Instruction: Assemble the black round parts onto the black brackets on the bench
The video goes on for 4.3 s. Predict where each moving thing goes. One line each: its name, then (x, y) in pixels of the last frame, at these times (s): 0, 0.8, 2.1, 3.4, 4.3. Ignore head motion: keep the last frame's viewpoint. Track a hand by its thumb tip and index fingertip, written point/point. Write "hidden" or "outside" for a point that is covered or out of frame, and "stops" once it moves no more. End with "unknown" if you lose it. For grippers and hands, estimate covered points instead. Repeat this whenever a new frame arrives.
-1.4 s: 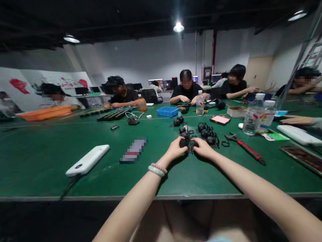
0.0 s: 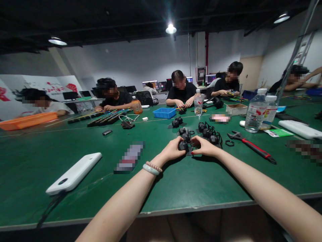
left hand: (185, 151)/(185, 143) (188, 154)/(189, 145) (190, 152)/(191, 146) (179, 141)/(177, 135) (139, 150)/(139, 143)

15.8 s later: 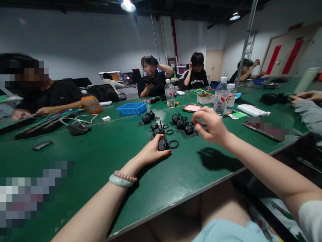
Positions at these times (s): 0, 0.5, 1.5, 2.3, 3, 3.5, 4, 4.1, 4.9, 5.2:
right hand: (200, 125)/(195, 121) (285, 135)/(282, 129) (280, 123)/(287, 111) (185, 131)/(181, 128) (175, 148)/(168, 141) (172, 147)/(167, 138) stops

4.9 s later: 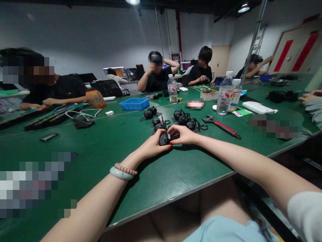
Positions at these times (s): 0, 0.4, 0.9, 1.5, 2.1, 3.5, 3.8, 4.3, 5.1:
right hand: (172, 144)/(169, 135) (172, 144)/(169, 136) (172, 145)/(168, 136) (170, 142)/(167, 137) (169, 139)/(168, 139) (170, 135)/(166, 133) (172, 147)/(168, 132) (172, 146)/(168, 134) (170, 141)/(167, 136)

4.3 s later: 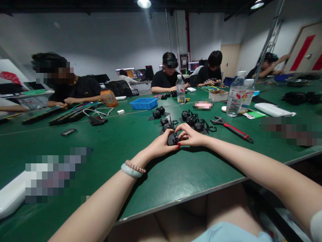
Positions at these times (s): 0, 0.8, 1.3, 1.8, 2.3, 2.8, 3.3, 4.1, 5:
right hand: (180, 145)/(176, 134) (178, 140)/(176, 135) (178, 139)/(176, 135) (178, 139)/(176, 135) (179, 139)/(176, 134) (180, 139)/(177, 133) (181, 140)/(178, 133) (181, 144)/(178, 134) (180, 141)/(177, 135)

